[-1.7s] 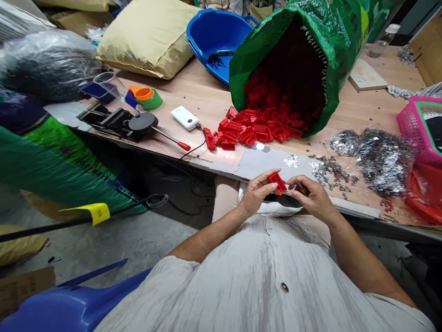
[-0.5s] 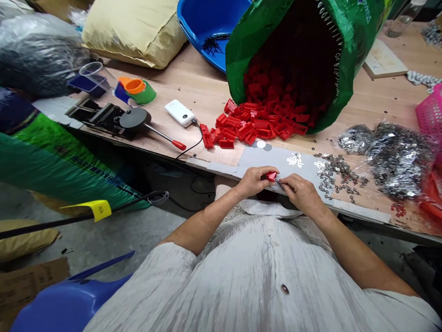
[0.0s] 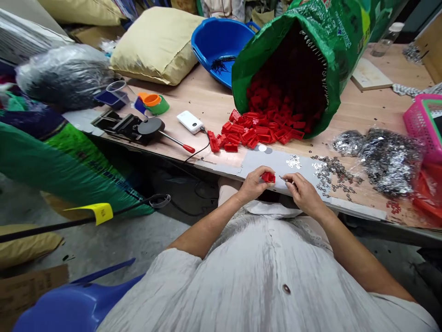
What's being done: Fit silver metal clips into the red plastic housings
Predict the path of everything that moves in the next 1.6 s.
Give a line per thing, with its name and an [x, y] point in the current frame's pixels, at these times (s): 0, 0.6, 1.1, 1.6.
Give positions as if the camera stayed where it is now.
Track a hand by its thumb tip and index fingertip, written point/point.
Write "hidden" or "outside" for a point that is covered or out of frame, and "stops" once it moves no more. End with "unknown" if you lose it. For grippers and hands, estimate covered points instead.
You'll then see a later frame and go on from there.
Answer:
red plastic housing: [269, 177] [274, 187] [272, 195] hidden
left hand: [276, 185]/[274, 174] [272, 179]/[274, 183] [273, 188]/[268, 193] [267, 195]/[264, 191]
right hand: [287, 184]/[282, 180] [283, 193]/[276, 181] [288, 181]/[280, 179] [282, 147]/[284, 134]

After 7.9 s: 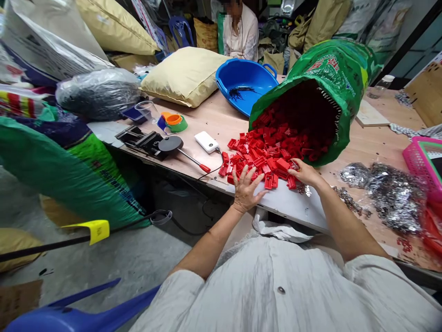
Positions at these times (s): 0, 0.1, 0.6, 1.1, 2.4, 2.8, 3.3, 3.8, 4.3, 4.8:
red plastic housing: hidden hidden hidden hidden [284, 215] [280, 222] [284, 217] [292, 223] [287, 226] [289, 227]
small thin screwdriver: hidden hidden hidden hidden hidden hidden [321, 192] [314, 208] [305, 224] [306, 230]
left hand: [266, 191]/[263, 175] [274, 196]/[273, 180] [274, 191]/[275, 183] [273, 192]/[274, 186] [279, 203]/[286, 204] [282, 205]/[279, 214] [296, 230]/[289, 210] [296, 225]/[295, 213] [285, 207]/[294, 223] [292, 215]/[296, 222]
right hand: [289, 170]/[290, 160] [286, 171]/[288, 162] [278, 169]/[278, 165] [280, 173]/[281, 161] [312, 191]/[312, 193] [317, 194]/[315, 190] [319, 194]/[315, 191] [303, 211]/[302, 208] [297, 226]/[295, 227] [299, 230]/[296, 230]

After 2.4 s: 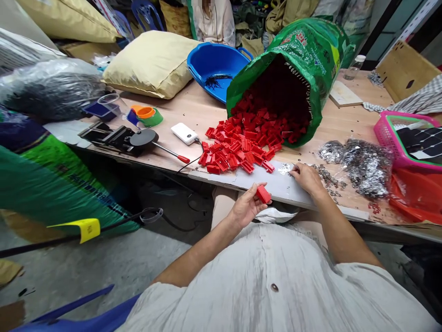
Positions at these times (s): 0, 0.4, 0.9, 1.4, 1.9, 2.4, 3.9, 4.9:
red plastic housing: [264, 195] [259, 201] [263, 196] [271, 200] [265, 203] [266, 204] [275, 196] [276, 186]
small thin screwdriver: hidden hidden [299, 170] [291, 184] [282, 199] [283, 205] [326, 201] [312, 191]
left hand: [257, 184]/[265, 185] [259, 184]/[258, 194] [273, 206]/[268, 189] [273, 201]/[274, 192] [261, 185]/[272, 200] [268, 191]/[274, 199] [282, 203]/[278, 194] [282, 194]/[278, 181]
right hand: [292, 172]/[293, 173] [297, 173]/[295, 170] [298, 173]/[294, 170] [281, 188]/[281, 186] [275, 202]/[273, 203] [276, 206]/[273, 206] [317, 199]/[314, 197] [299, 191]/[297, 191]

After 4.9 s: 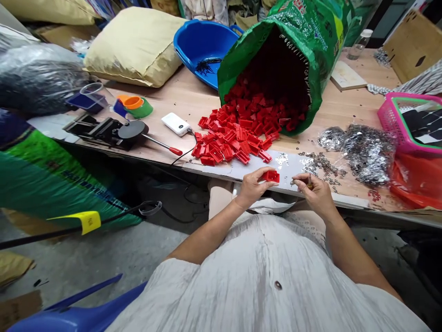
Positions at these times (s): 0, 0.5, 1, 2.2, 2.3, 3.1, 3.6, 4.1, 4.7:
red plastic housing: [272, 176] [271, 185] [271, 186] [259, 185] [258, 186] [259, 187] [257, 185] [260, 182] [262, 180]
small thin screwdriver: [309, 181] [287, 187] [297, 186] hidden hidden hidden hidden hidden hidden
left hand: [278, 184]/[274, 171] [280, 193]/[277, 179] [279, 196]/[275, 180] [262, 189]/[258, 178] [261, 188]/[258, 177] [260, 189]/[258, 178] [260, 187]/[257, 176] [262, 184]/[259, 172] [266, 184]/[266, 169]
right hand: [296, 181]/[294, 181] [281, 187]/[278, 186] [285, 186]/[284, 186] [283, 175]/[282, 173] [287, 168]/[283, 167] [284, 162]/[280, 163] [284, 161]/[281, 160] [274, 177]/[274, 178] [271, 188]/[268, 188]

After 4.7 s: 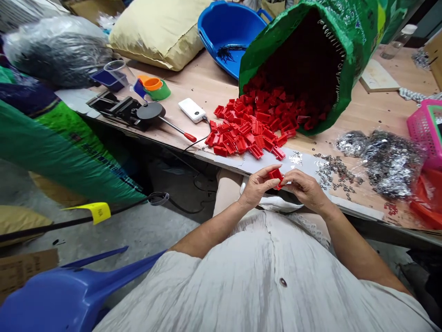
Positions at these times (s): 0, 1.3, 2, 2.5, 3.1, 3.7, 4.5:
red plastic housing: [276, 177] [273, 171] [271, 175] [270, 172] [276, 181] [265, 191] hidden
red plastic housing: [278, 154] [278, 154] [278, 154] [278, 154] [278, 154] [278, 154] [274, 184]
left hand: [280, 181]/[281, 166] [279, 181]/[281, 171] [277, 184]/[279, 173] [278, 180]/[274, 168] [272, 171]/[278, 175] [267, 185]/[263, 188] [279, 180]/[277, 173]
right hand: [284, 186]/[281, 186] [285, 182]/[278, 180] [285, 182]/[279, 179] [288, 179]/[283, 175] [284, 186]/[276, 175] [284, 162]/[286, 157] [285, 186]/[282, 190]

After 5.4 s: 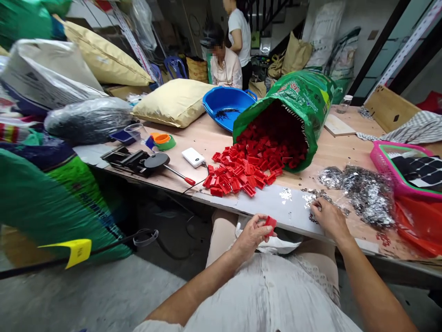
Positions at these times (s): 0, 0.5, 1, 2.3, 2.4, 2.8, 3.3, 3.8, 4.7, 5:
red plastic housing: [269, 225] [263, 224] [259, 215] [269, 221] [269, 221] [269, 221] [271, 229] [274, 228] [266, 217] [265, 215]
small thin screwdriver: hidden hidden [304, 205] hidden hidden [293, 208] [286, 215] [291, 221] hidden hidden
left hand: [273, 227]/[269, 220] [270, 223]/[271, 219] [269, 219]/[256, 208] [267, 215]/[276, 210] [268, 215]/[277, 211] [269, 216]/[275, 207] [273, 221]/[279, 218] [282, 235]/[282, 223] [262, 215]/[267, 209] [257, 210]/[265, 211]
right hand: [313, 206]/[314, 208] [312, 199]/[313, 204] [293, 209]/[296, 212] [280, 216]/[273, 216] [279, 217]/[272, 216] [282, 212]/[279, 212] [275, 222]/[285, 221] [279, 227]/[284, 223] [288, 202]/[285, 202] [287, 202]/[287, 203]

